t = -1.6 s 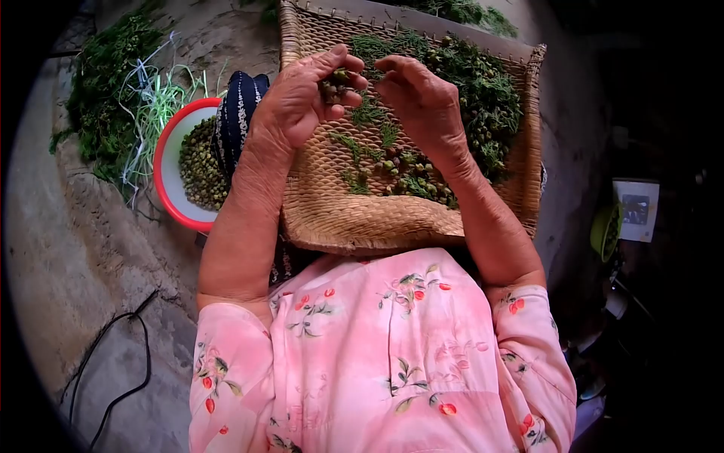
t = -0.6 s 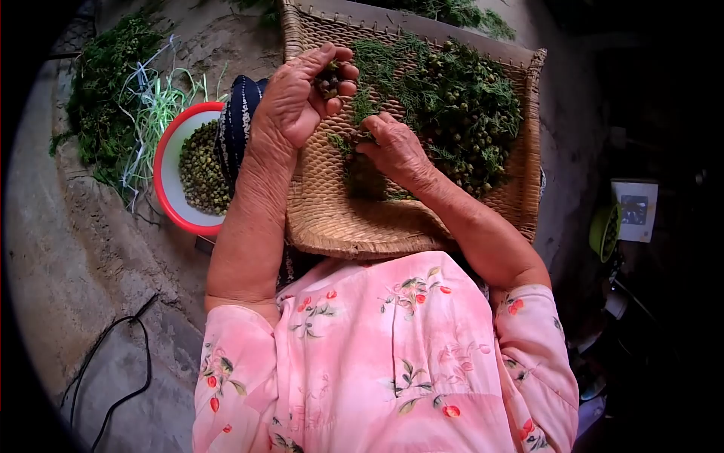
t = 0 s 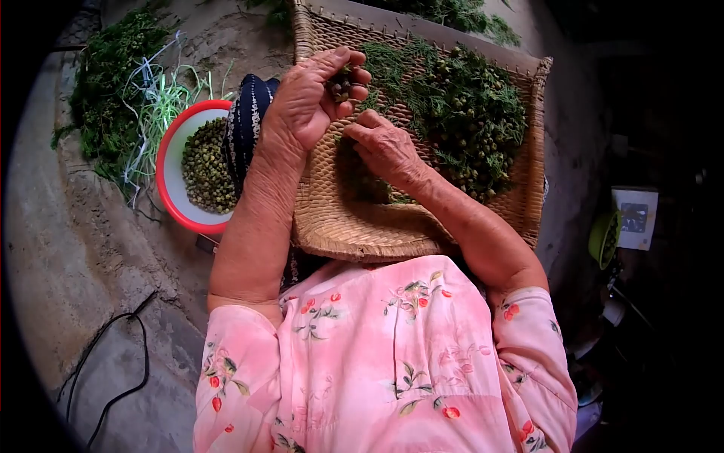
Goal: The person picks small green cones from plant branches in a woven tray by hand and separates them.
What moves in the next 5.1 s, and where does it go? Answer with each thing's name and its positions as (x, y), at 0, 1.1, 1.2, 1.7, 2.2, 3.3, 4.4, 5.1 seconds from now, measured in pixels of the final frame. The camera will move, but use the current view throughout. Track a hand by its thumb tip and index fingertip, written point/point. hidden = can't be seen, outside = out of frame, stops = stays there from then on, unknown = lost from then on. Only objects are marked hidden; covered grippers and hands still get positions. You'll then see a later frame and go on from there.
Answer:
right hand: (363, 140)/(351, 134) (378, 153)/(373, 141) (374, 166)/(370, 150) (367, 169)/(366, 154) (377, 154)/(374, 139) (381, 195)/(375, 174) (390, 165)/(388, 155) (413, 175)/(416, 168)

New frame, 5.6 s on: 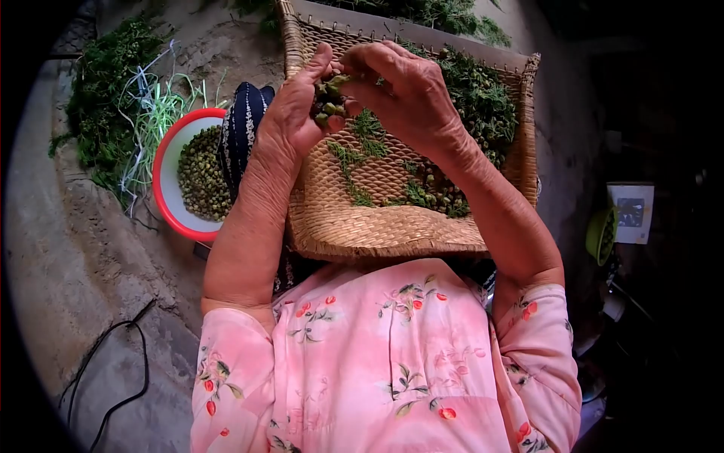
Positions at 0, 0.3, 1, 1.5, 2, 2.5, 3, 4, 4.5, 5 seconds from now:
handful of small green cones: (329, 99) (325, 91) (328, 93) (331, 94) (331, 95) (328, 89) (326, 92) (188, 108) hidden hidden
right hand: (351, 80)/(359, 65) (389, 128)/(389, 124) (391, 189)/(391, 183) (429, 168)/(424, 158) (417, 138)/(421, 128) (370, 65)/(371, 49) (395, 87)/(398, 70) (440, 135)/(442, 120) (423, 177)/(428, 142) (410, 184)/(414, 168)

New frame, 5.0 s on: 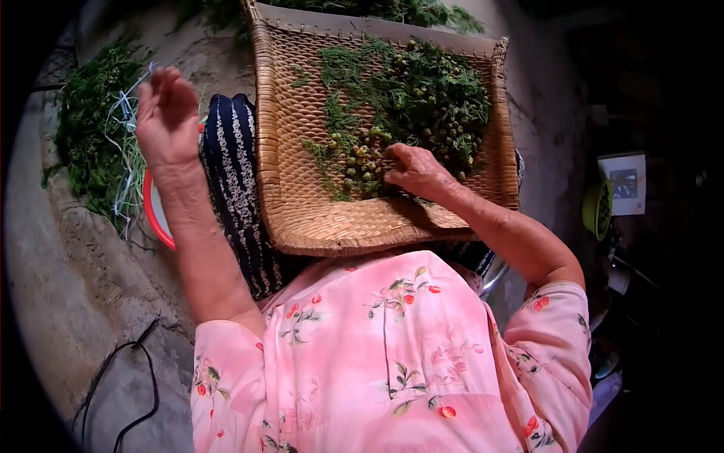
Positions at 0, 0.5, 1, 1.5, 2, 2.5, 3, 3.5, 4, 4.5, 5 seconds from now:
left hand: (141, 87)/(157, 73) (241, 38)/(258, 30) (268, 11)/(282, 9) (295, 15)/(305, 16) (307, 16)/(312, 21) (342, 52)/(343, 57) (341, 42)/(350, 64) (324, 39)/(328, 49) (319, 37)/(322, 45) (345, 46)/(345, 67) (325, 36)/(331, 47)
right hand: (388, 175)/(391, 159) (411, 127)/(405, 123) (394, 115)/(385, 106) (385, 87)/(373, 74) (365, 113)/(367, 97) (368, 107)/(368, 102) (341, 76)/(345, 59) (333, 97)/(332, 73) (330, 131)/(329, 129) (349, 71)/(350, 58) (346, 127)/(344, 120)

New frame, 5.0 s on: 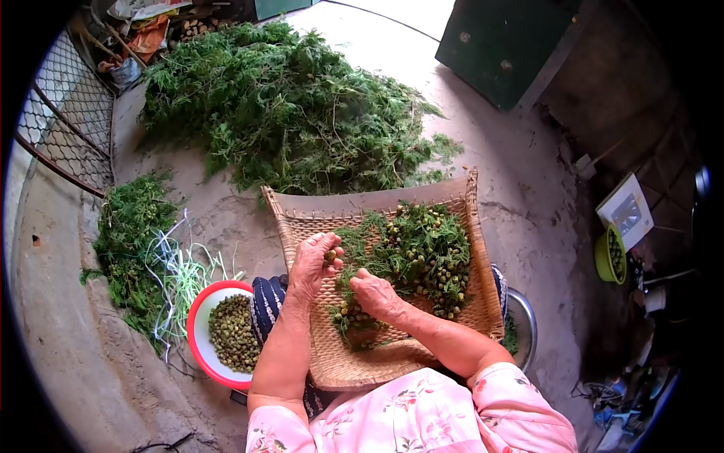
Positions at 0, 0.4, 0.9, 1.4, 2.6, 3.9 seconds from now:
handful of small green cones: (331, 256) (338, 262) (340, 264) (343, 272) (319, 251) (348, 263)
left hand: (333, 233)/(338, 240) (343, 240)/(346, 246) (346, 243)/(349, 249) (356, 251)/(358, 254) (319, 226)/(325, 232) (341, 230)/(360, 245)
right hand: (359, 294)/(357, 289) (366, 286)/(362, 278) (368, 270)/(366, 264) (364, 256)/(360, 257) (362, 272)/(359, 268) (354, 251)/(352, 231)

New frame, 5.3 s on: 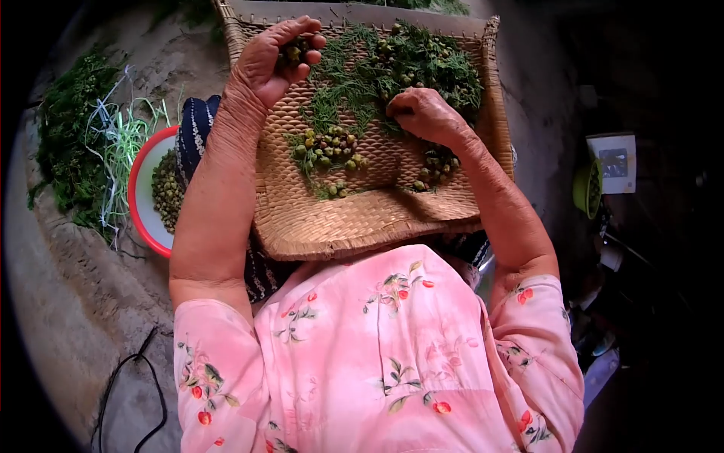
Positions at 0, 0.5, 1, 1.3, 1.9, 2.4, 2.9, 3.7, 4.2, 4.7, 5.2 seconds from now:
handful of small green cones: (294, 53) (299, 56) (298, 123) (330, 165) (308, 178) (314, 178) (329, 135) (314, 135) (289, 113) (268, 105) (273, 108)
left hand: (300, 19)/(318, 24) (308, 23)/(323, 29) (301, 84)/(315, 90) (318, 125)/(340, 135) (296, 139)/(313, 145) (301, 143)/(316, 148) (321, 94)/(334, 102) (304, 93)/(323, 102) (278, 76)/(298, 81) (255, 68)/(278, 69) (261, 68)/(281, 74)
right hand: (397, 118)/(394, 111) (402, 174)/(395, 160) (408, 168)/(403, 157) (378, 162)/(372, 144) (422, 184)/(419, 179) (420, 177)/(417, 170) (409, 178)/(406, 171) (334, 112)/(321, 89) (318, 172)/(298, 165) (365, 90)/(357, 84) (388, 75)/(390, 67)

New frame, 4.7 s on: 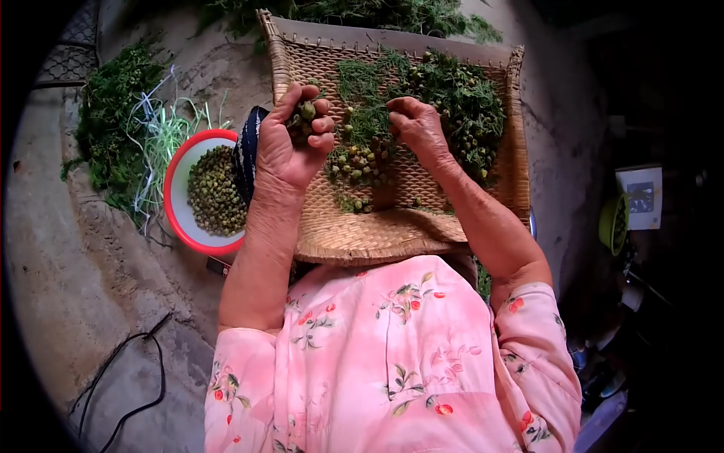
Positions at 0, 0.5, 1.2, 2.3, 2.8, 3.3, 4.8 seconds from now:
handful of small green cones: (302, 121) (306, 124) (332, 132) (336, 141) (218, 133) hidden hidden
left hand: (293, 88)/(312, 90) (298, 88)/(315, 95) (322, 101)/(339, 112) (335, 106)/(348, 113) (193, 115)/(209, 103) (167, 195)/(186, 198) (303, 84)/(328, 94)
right hand: (393, 114)/(386, 107) (415, 100)/(417, 93) (383, 114)/(389, 106) (368, 113)/(367, 100) (380, 119)/(375, 112) (371, 114)/(366, 106) (340, 163)/(332, 158)

